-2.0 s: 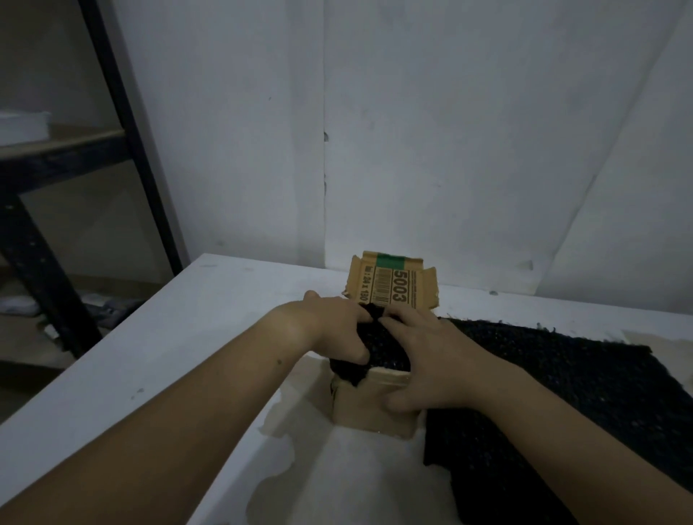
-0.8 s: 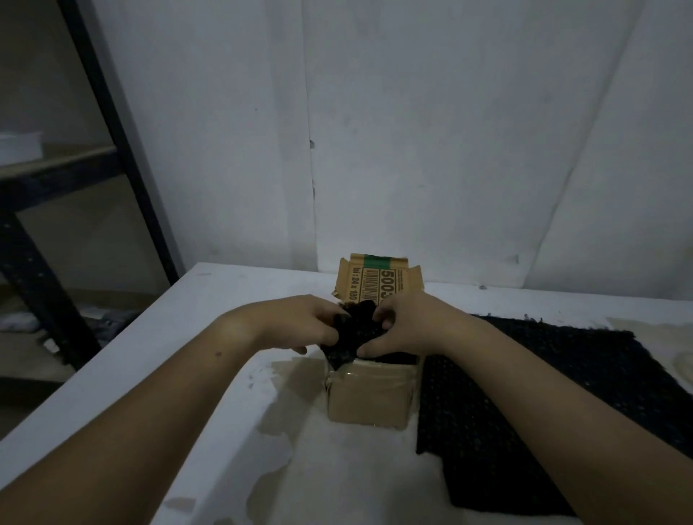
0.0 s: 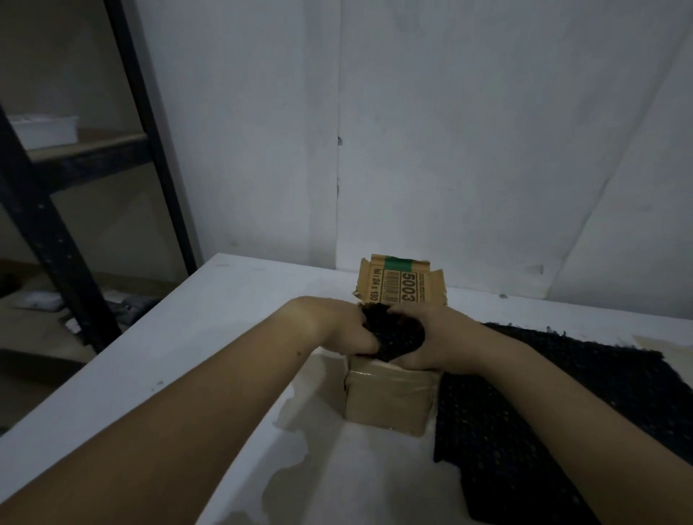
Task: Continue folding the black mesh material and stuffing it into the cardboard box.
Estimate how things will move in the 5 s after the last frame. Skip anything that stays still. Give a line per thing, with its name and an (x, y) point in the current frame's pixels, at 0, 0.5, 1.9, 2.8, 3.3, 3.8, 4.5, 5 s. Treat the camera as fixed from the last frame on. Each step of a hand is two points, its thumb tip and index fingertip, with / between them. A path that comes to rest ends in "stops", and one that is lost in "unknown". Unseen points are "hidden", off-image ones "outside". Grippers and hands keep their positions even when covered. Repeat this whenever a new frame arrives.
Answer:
left hand: (373, 339)/(361, 342) (359, 338)/(370, 322) (375, 357)/(371, 342) (352, 333)/(350, 331) (360, 344)/(364, 325) (355, 336)/(355, 338) (375, 327)/(369, 325) (380, 325)/(370, 328)
right hand: (385, 366)/(381, 309) (379, 364)/(380, 318) (414, 361)/(424, 342) (402, 380)/(446, 370) (408, 375)/(450, 368) (408, 376)/(451, 371) (403, 376)/(427, 342) (409, 379)/(418, 318)

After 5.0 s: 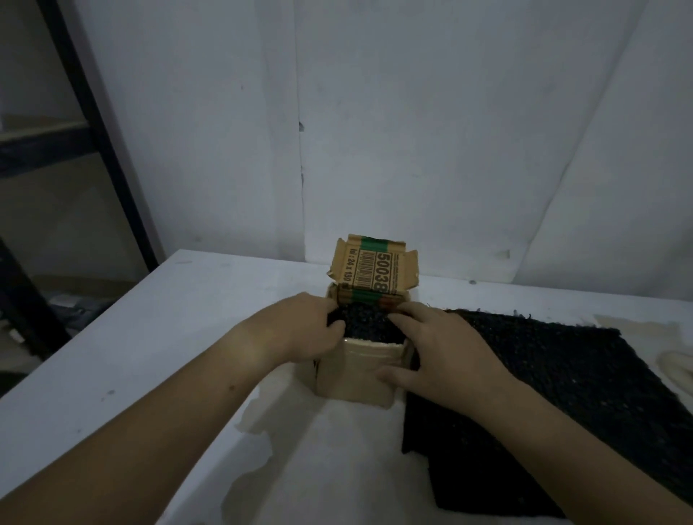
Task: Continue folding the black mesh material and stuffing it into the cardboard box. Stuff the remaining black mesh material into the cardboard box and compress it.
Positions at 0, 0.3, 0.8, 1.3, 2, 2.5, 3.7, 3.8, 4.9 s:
black mesh sheet: (547, 384) (547, 384) (547, 384) (562, 407) (359, 277) (370, 307) (363, 329) (364, 322) (358, 331)
left hand: (344, 318)/(336, 321) (355, 326)/(343, 284) (479, 461)/(485, 401) (468, 411)/(479, 415) (271, 287)/(274, 304) (361, 335)/(350, 298) (379, 345)/(347, 326) (378, 344)/(348, 327) (378, 342)/(357, 307)
right hand: (374, 372)/(384, 308) (390, 375)/(391, 305) (533, 476)/(526, 389) (558, 479)/(560, 448) (403, 353)/(381, 314) (379, 325)/(381, 286) (386, 326)/(377, 282) (386, 329)/(383, 268) (379, 325)/(377, 300)

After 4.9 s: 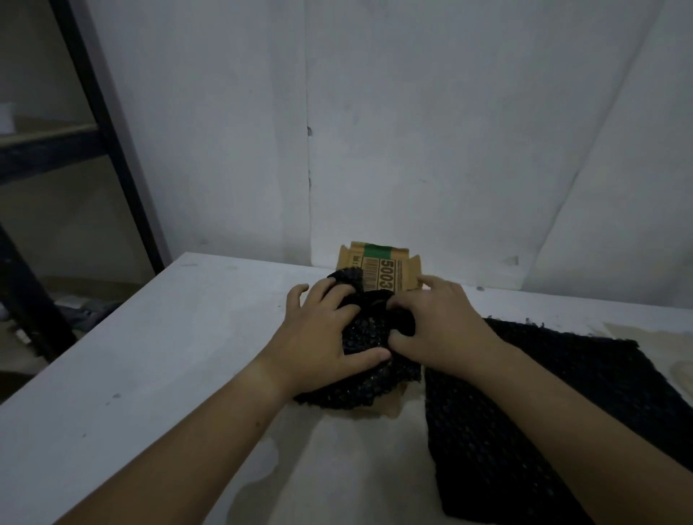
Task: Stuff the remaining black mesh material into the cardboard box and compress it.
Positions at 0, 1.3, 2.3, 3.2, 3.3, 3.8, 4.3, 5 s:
left hand: (388, 350)/(365, 313) (393, 355)/(367, 309) (369, 357)/(360, 305) (368, 347)/(360, 306) (367, 347)/(359, 306) (365, 345)/(359, 307) (367, 338)/(361, 300) (323, 335)/(315, 326)
right hand: (388, 332)/(386, 307) (385, 341)/(368, 303) (392, 327)/(385, 299) (410, 366)/(405, 313) (410, 368)/(407, 326) (403, 383)/(398, 338) (388, 375)/(400, 373) (386, 338)/(388, 344)

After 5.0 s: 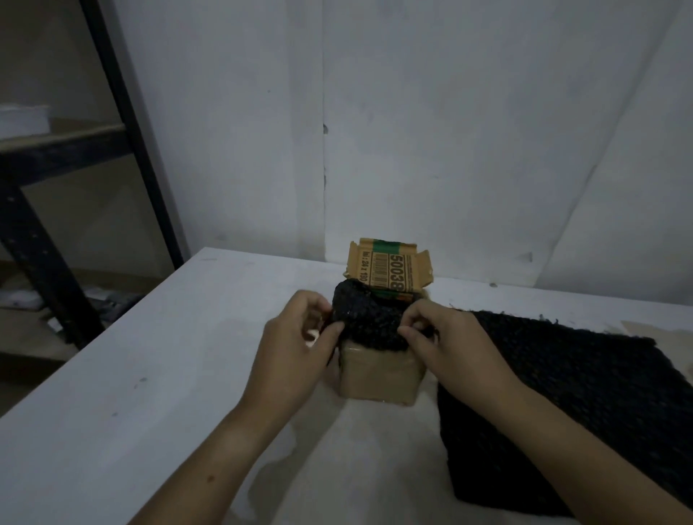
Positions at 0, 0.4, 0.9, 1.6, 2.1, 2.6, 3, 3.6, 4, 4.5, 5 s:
black mesh sheet: (374, 319) (379, 316) (383, 315) (386, 318) (387, 319) (387, 320) (367, 312) (373, 312) (389, 316) (380, 318) (381, 317)
left hand: (339, 324)/(332, 315) (363, 318)/(368, 321) (367, 324)/(355, 346) (364, 332)/(359, 344) (357, 321)/(362, 308) (370, 311)/(378, 290) (335, 315)/(345, 308) (353, 317)/(353, 315) (349, 317)/(350, 311) (364, 333)/(368, 296) (360, 333)/(364, 310)
right hand: (400, 328)/(402, 334) (382, 349)/(397, 351) (391, 352)/(385, 350) (407, 375)/(409, 309) (403, 372)/(398, 300) (402, 370)/(399, 297) (378, 363)/(364, 319) (383, 356)/(358, 326) (387, 322)/(391, 288) (373, 338)/(389, 295) (369, 340)/(383, 308)

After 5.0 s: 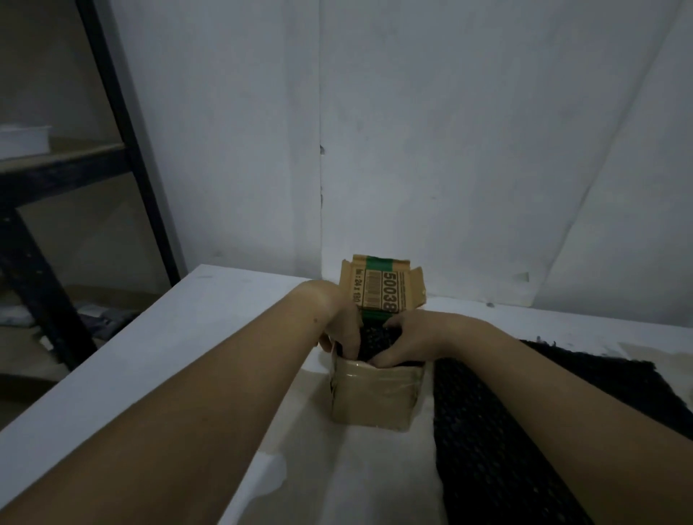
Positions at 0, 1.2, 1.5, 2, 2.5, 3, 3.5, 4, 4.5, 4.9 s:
black mesh sheet: (376, 341) (378, 340) (382, 341) (381, 343) (390, 352) (390, 352) (390, 352) (390, 352) hidden hidden
black mesh sheet: (514, 449) (514, 449) (514, 449) (514, 449) (514, 449) (514, 449) (598, 448) (533, 341) (381, 327) (385, 353)
left hand: (354, 358)/(359, 333) (343, 330)/(347, 324) (355, 351)/(366, 314) (354, 354)/(354, 337) (372, 359)/(398, 309) outside/(517, 468) (515, 450)/(527, 452) (539, 272)/(563, 273) (317, 349)/(325, 333) (369, 371)/(367, 315)
right hand: (363, 367)/(379, 331) (415, 380)/(419, 365) (400, 356)/(392, 318) (394, 361)/(383, 321) (444, 377)/(425, 325) (582, 520)/(579, 432) (596, 512)/outside (540, 378)/(520, 395) (389, 354)/(410, 371) (391, 352)/(397, 316)

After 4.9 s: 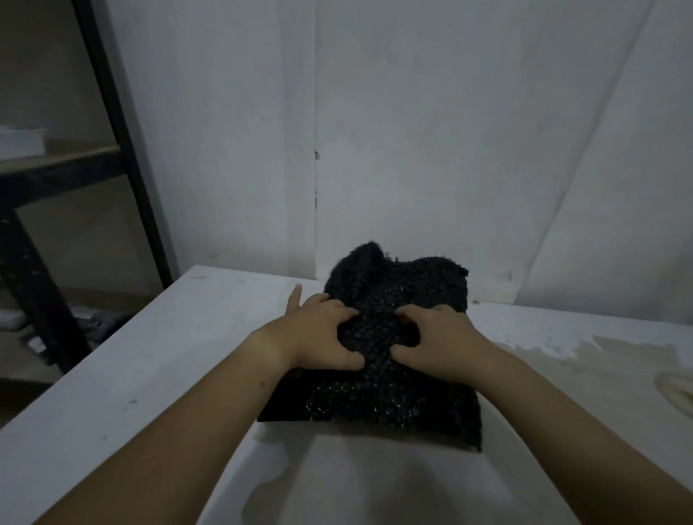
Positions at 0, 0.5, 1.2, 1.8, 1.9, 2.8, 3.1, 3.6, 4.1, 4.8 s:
black mesh sheet: (379, 346) (376, 333) (376, 341) (372, 338) (372, 337) (390, 337) (383, 336) (384, 338) (374, 342) (372, 351)
left hand: (366, 362)/(362, 311) (397, 369)/(359, 344) (397, 368)/(366, 318) (400, 369)/(369, 327) (400, 370)/(368, 328) (403, 367)/(370, 329) (402, 370)/(371, 330) (403, 368)/(379, 322) (385, 362)/(366, 301) (366, 366)/(362, 319)
right hand: (386, 344)/(391, 312) (385, 339)/(383, 314) (402, 331)/(394, 333) (388, 331)/(373, 300) (388, 330)/(375, 307) (410, 322)/(415, 309) (401, 330)/(408, 335) (405, 323)/(396, 305) (401, 339)/(398, 335) (408, 393)/(407, 335)

